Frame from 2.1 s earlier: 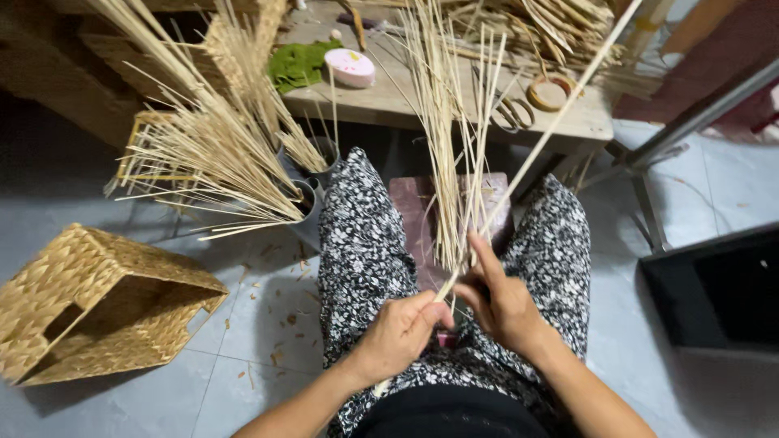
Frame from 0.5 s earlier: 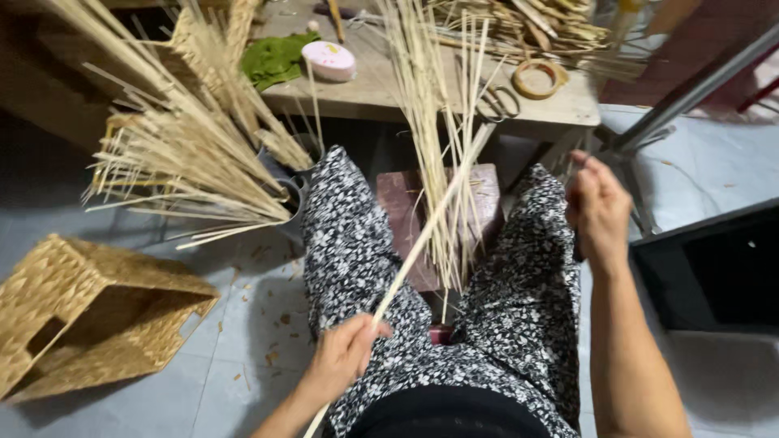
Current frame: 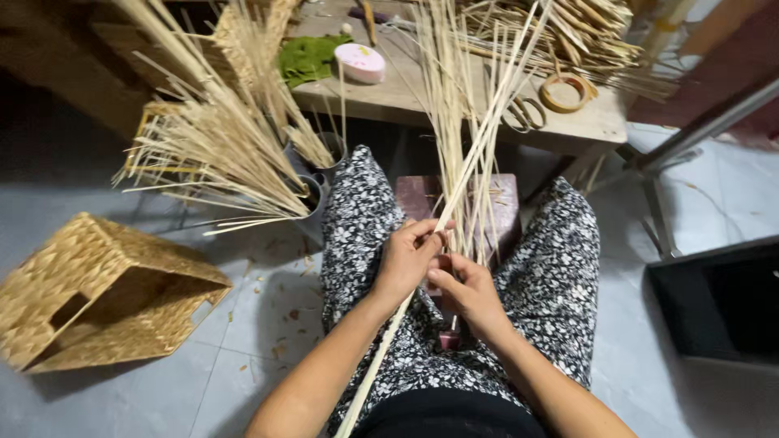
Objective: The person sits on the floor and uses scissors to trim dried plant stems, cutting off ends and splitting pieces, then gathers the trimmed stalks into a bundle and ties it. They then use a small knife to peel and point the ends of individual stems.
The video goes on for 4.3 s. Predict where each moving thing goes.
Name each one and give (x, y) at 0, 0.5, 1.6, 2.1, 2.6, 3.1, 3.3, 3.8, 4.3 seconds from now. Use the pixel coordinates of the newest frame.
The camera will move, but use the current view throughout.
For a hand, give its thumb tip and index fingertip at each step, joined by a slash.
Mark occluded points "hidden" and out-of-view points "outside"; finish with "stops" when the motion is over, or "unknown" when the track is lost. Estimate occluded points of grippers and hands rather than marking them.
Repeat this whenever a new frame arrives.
long pale plant stem: (441, 229) (420, 245) (371, 192) (317, 161) (303, 163) (328, 158) (341, 152) (304, 192) (256, 277)
split pale stem strip: hidden (490, 206) (490, 174) stops
small dark knife: (446, 298) (488, 268) hidden hidden hidden hidden hidden (551, 290) (567, 292)
left hand: (440, 236)/(447, 225) (428, 231)/(440, 232) (366, 145)/(377, 136) (311, 149)/(322, 160) (298, 159)/(310, 168) (327, 155)/(335, 166) (336, 146)/(344, 149) (283, 184)/(294, 185) (329, 298)/(339, 311)
right hand: (436, 271)/(430, 270) (481, 222)/(482, 225) (403, 328)/(391, 319) outside outside outside outside (533, 294)/(513, 271) (525, 298)/(514, 293)

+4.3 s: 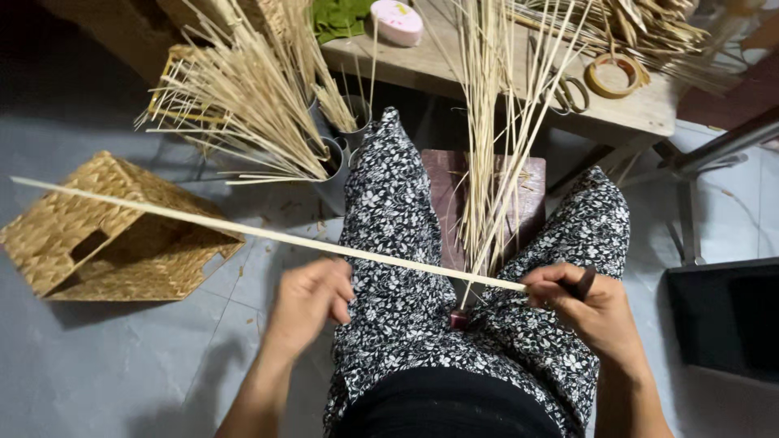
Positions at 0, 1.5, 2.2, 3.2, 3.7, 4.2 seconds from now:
long pale plant stem: (270, 235) (362, 271) (355, 253) (351, 263) (345, 268) (345, 267)
small dark knife: (583, 286) (504, 316) (495, 332) (492, 334) stops
left hand: (342, 264)/(349, 277) (461, 272)/(466, 259) (454, 283)/(455, 273) (456, 290)/(457, 287) stops
right hand: (537, 287)/(527, 280) (509, 313)/(473, 264) (504, 326)/(467, 282) (503, 332)/(468, 302) (496, 334)/(464, 310) (502, 330)/(462, 304)

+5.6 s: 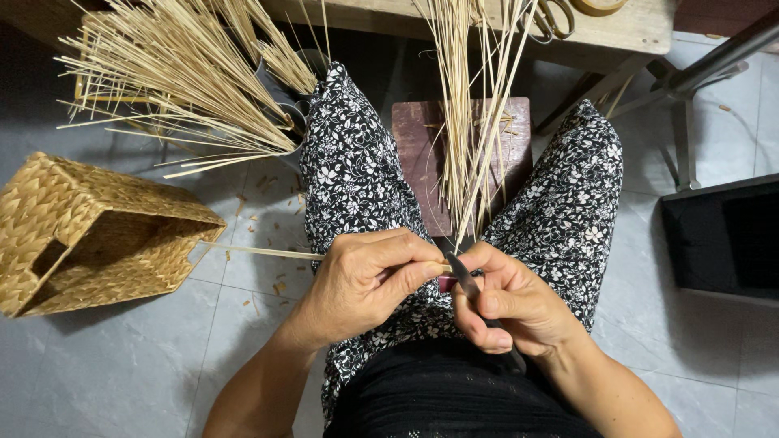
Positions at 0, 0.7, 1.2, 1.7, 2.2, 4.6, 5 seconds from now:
long pale plant stem: (316, 257) (309, 259) (304, 256) (304, 259) (290, 266) (337, 288) (320, 325)
small dark knife: (478, 303) (475, 302) (470, 303) (466, 299) (476, 287) hidden hidden
left hand: (438, 265)/(441, 261) (433, 266)/(437, 265) (429, 270)/(433, 271) (428, 268)/(431, 266) (413, 263)/(419, 263) outside/(450, 436) (433, 437)/(429, 413)
right hand: (489, 293)/(457, 274) (477, 290)/(454, 276) (472, 290)/(452, 276) (466, 283)/(452, 271) (484, 283)/(460, 266) unknown

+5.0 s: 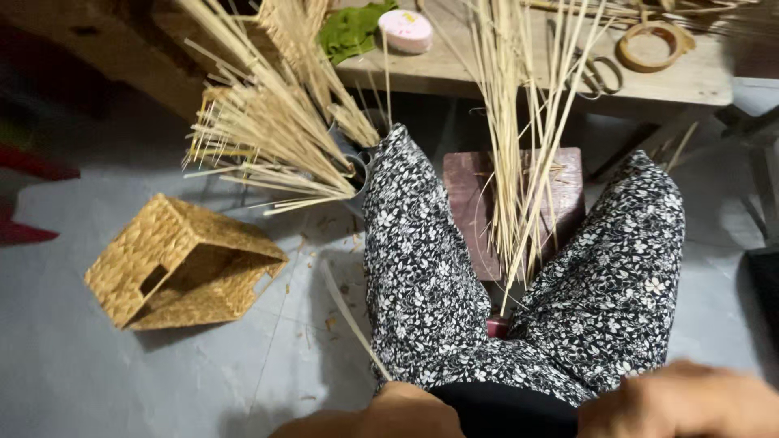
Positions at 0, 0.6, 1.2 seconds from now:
long pale plant stem: (371, 353) (454, 344) (472, 350)
small dark knife: hidden (711, 319) (544, 331)
left hand: outside (461, 352)/(444, 343) (465, 350)/(458, 344)
right hand: outside/(616, 422) (725, 312)/(683, 237) (551, 338)/(515, 305)

